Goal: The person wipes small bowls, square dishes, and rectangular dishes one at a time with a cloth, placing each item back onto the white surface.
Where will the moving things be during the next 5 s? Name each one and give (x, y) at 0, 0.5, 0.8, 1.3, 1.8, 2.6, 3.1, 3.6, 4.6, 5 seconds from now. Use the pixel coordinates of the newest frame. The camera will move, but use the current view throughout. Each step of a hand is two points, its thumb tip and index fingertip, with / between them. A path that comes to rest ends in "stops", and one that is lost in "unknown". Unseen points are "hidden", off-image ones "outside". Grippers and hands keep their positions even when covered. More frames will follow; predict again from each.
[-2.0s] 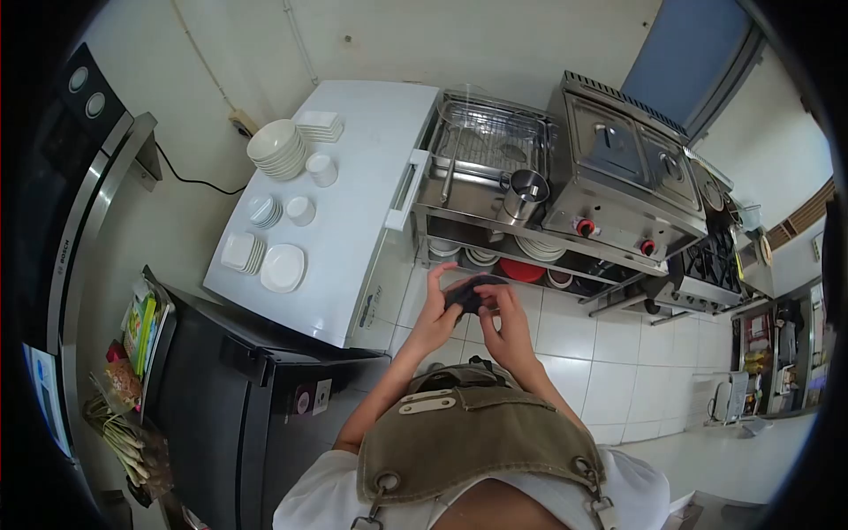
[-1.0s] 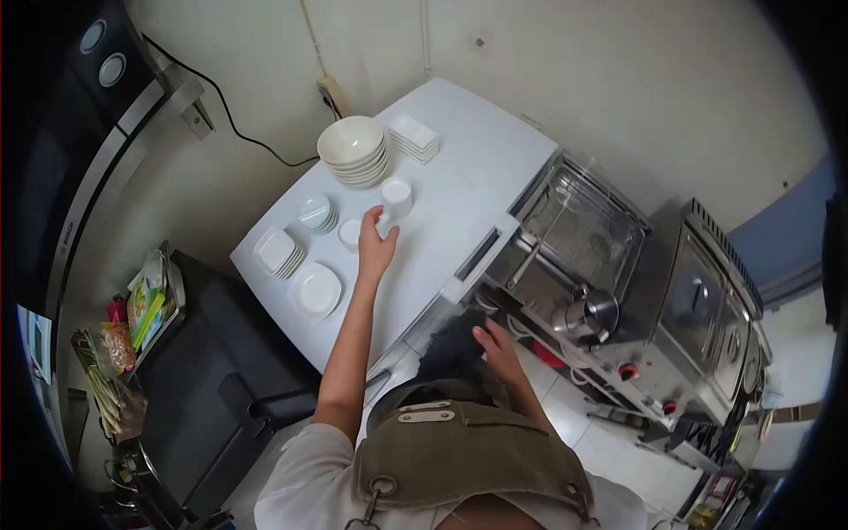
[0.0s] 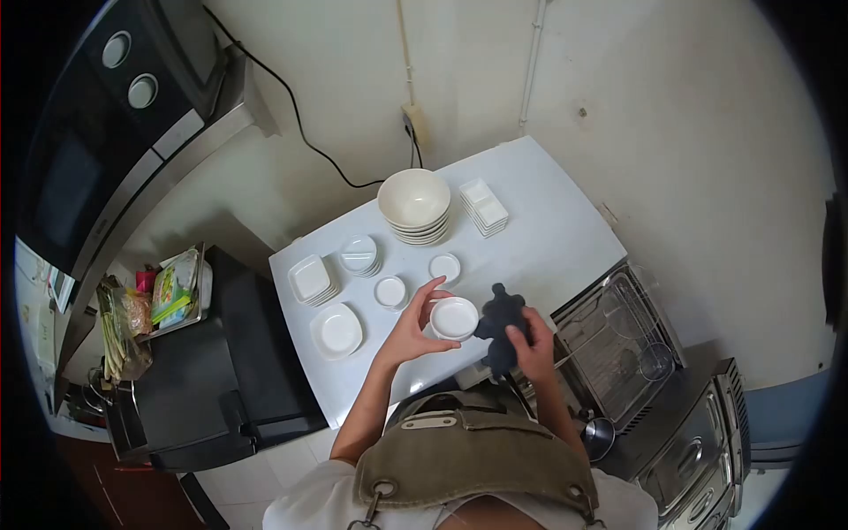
dark gray cloth: (502, 326) (459, 313) (460, 357) (471, 336) (529, 317) (471, 357) (492, 369) (483, 352) (545, 324) (521, 346)
small round white bowl: (454, 318) (437, 314) (453, 310) (463, 306) (438, 292) (466, 325) (480, 340) (491, 307) (527, 284) (527, 284)
small round white bowl: (445, 268) (445, 268) (445, 268) (445, 268) (445, 268) (445, 268) (445, 268) (445, 268) (440, 271) (459, 310)
left hand: (458, 348)/(444, 279) (437, 321)/(448, 298) (458, 316)/(458, 282) (467, 311)/(471, 283) (405, 269)/(445, 259) (447, 309)/(459, 299) (487, 317)/(480, 317) (475, 300)/(476, 305) (453, 285)/(426, 259) (439, 311)/(470, 293)
right hand: (506, 329)/(510, 315) (447, 333)/(450, 313) (465, 329)/(466, 318) (480, 313)/(483, 307) (583, 317)/(562, 289) (504, 295)/(490, 296) (505, 307)/(487, 313) (509, 310)/(510, 307) (573, 298)/(570, 300) (546, 329)/(534, 324)

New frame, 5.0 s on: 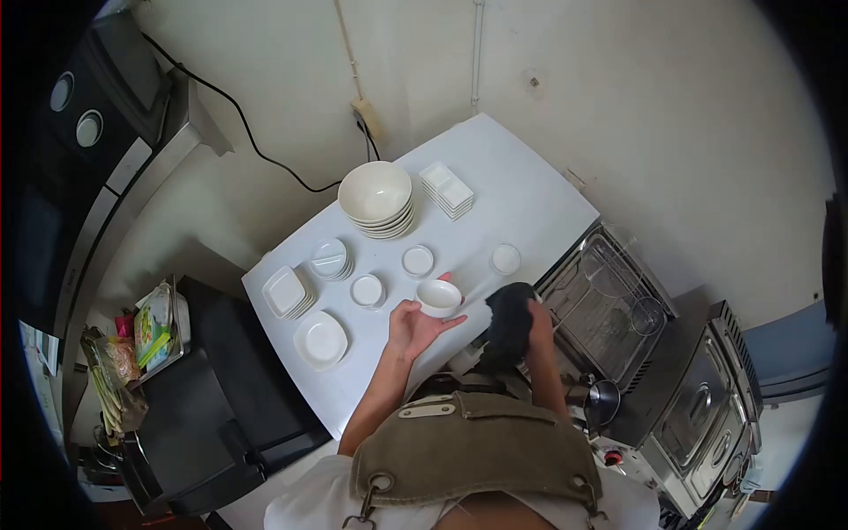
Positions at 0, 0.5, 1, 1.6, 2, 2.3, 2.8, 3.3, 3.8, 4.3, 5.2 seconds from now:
dark gray cloth: (509, 322) (463, 308) (478, 323) (501, 287) (473, 328) (473, 320) (498, 323) (570, 345) (546, 344) (520, 334) (502, 331)
small round white bowl: (439, 297) (454, 314) (455, 296) (437, 293) (460, 300) (466, 283) (489, 288) (509, 255) stops
small round white bowl: (417, 260) (417, 260) (417, 260) (417, 260) (417, 260) (417, 260) (417, 260) (417, 260) (417, 260) (417, 260) (434, 279)
left hand: (418, 301)/(447, 277) (441, 289)/(469, 294) (456, 292)/(467, 272) (411, 267)/(448, 262) (442, 277)/(455, 277) (434, 277)/(449, 270) (473, 282)/(474, 288) (496, 246)/(494, 249) (498, 250)/(496, 248) (433, 281)/(395, 254) (419, 279)/(430, 266)
right hand: (531, 301)/(518, 298) (464, 326)/(461, 305) (474, 286)/(474, 292) (534, 269)/(516, 254) (482, 277)/(473, 279) (502, 280)/(486, 270) (502, 286)/(510, 288) (587, 323)/(583, 322) (558, 327)/(558, 322) (523, 312)/(523, 309) (511, 318)/(509, 306)

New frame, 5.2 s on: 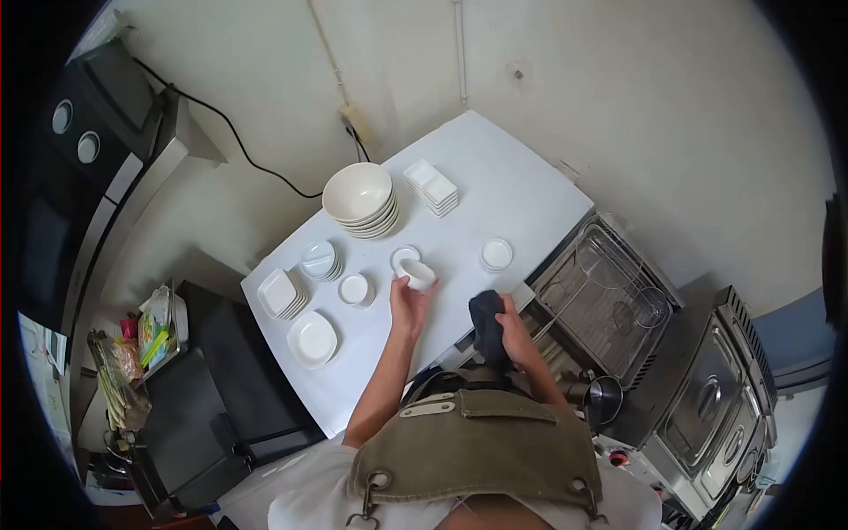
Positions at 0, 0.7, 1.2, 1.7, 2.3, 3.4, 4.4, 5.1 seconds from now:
dark gray cloth: (488, 326) (460, 290) (477, 301) (464, 267) (502, 250) (503, 336) (553, 325) (554, 329)
small round white bowl: (416, 274) (445, 288) (464, 259) (455, 266) (501, 278) (477, 293) (485, 252) (496, 249)
left hand: (399, 275)/(413, 262) (432, 287)/(452, 271) (468, 261)/(463, 236) (444, 258)/(458, 257) (517, 302)/(493, 242) (493, 327)/(479, 266) (496, 272)/(479, 238) (506, 269)/(489, 236)
right hand: (496, 312)/(494, 300) (463, 299)/(462, 280) (485, 253)/(471, 255) (461, 296)/(456, 278) (521, 250)/(496, 245) (512, 265)/(493, 283) (560, 301)/(554, 305) (561, 312)/(562, 319)

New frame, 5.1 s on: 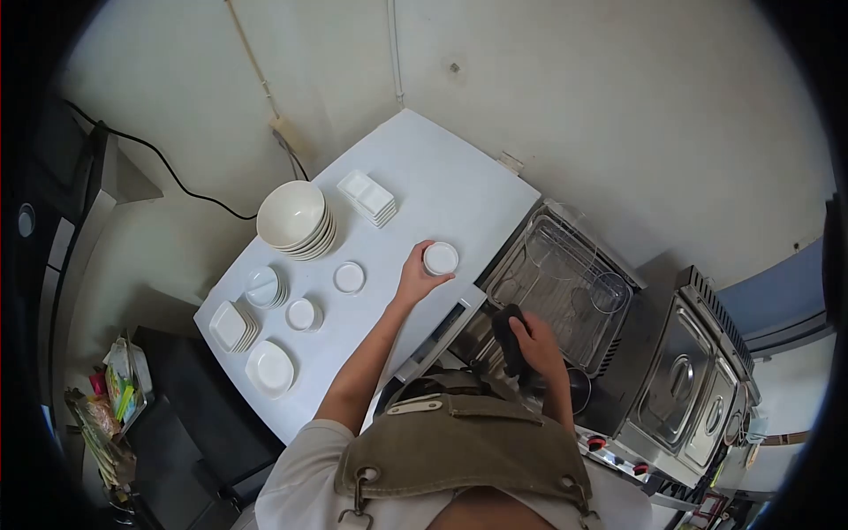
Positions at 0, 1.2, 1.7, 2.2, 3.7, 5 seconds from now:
dark gray cloth: (509, 337) (485, 337) (471, 342) (440, 331) (433, 340) (444, 359)
small round white bowl: (348, 277) (348, 277) (360, 278) (390, 306) (381, 313) (440, 315)
left hand: (453, 276)/(432, 243) (391, 284)/(349, 274) (372, 287)/(342, 274) (364, 312)/(394, 270) (354, 300)/(387, 290) (434, 291)/(429, 294)
right hand: (513, 319)/(516, 324) (483, 324)/(487, 325) (470, 328)/(472, 326) (438, 326)/(445, 309) (455, 291)/(437, 278) (465, 298)/(445, 298)

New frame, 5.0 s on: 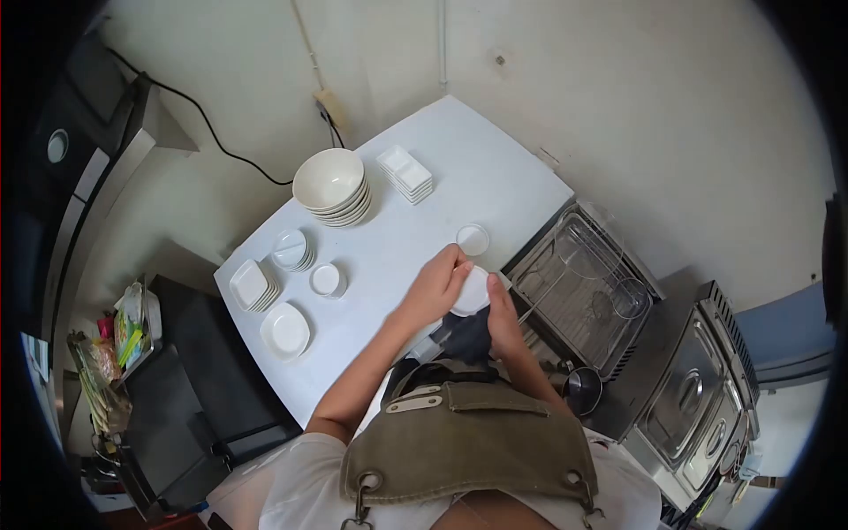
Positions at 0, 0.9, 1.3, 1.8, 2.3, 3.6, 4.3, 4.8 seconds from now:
dark gray cloth: (466, 335) (545, 351) (539, 348) (524, 344) (514, 346) (514, 326) (504, 315) (464, 295)
small round white bowl: (469, 290) (473, 234) (474, 234) (473, 237) stops
white rectangular two-compartment dish: (404, 168) (404, 168) (404, 168) (404, 168) (404, 168) (402, 169) (406, 219) (423, 280)
left hand: (467, 264)/(461, 267) (460, 219)/(454, 222) (469, 224)/(464, 205) (474, 261)/(470, 206) (479, 262)/(464, 213) (406, 183)/(394, 186) (390, 236)/(412, 216) (406, 263)/(426, 255)
right hand: (495, 277)/(474, 275) (567, 331)/(568, 327) (558, 328)/(561, 323) (539, 325)/(544, 319) (528, 324)/(537, 319) (520, 304)/(526, 299) (509, 293)/(513, 285) (470, 279)/(468, 268)

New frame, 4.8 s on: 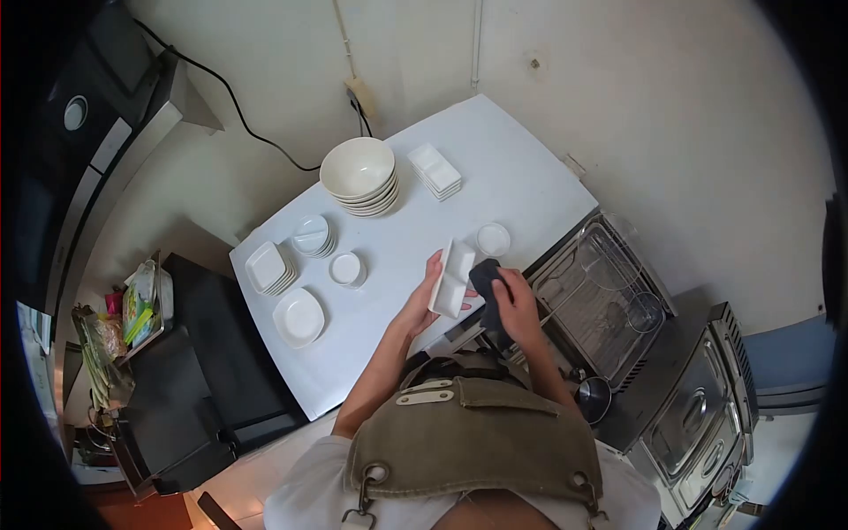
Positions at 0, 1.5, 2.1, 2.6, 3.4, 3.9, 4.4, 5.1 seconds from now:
dark gray cloth: (490, 297) (463, 283) (463, 267) (505, 263) (543, 273) (486, 307) (502, 305) (487, 304)
white rectangular two-compartment dish: (452, 278) (421, 266) (452, 249) (476, 261) (485, 281) (474, 276) (458, 277) (444, 272)
left hand: (434, 260)/(454, 253) (412, 252)/(414, 225) (441, 243)/(438, 218) (457, 246)/(465, 224) (464, 263)/(489, 253) (453, 260)/(459, 252) (442, 272)/(449, 270) (437, 271)/(432, 259)
right hand: (497, 281)/(496, 269) (460, 268)/(460, 261) (461, 275)/(461, 261) (499, 268)/(500, 255) (566, 250)/(556, 234) (484, 283)/(484, 257) (498, 284)/(507, 278) (494, 271)/(477, 268)

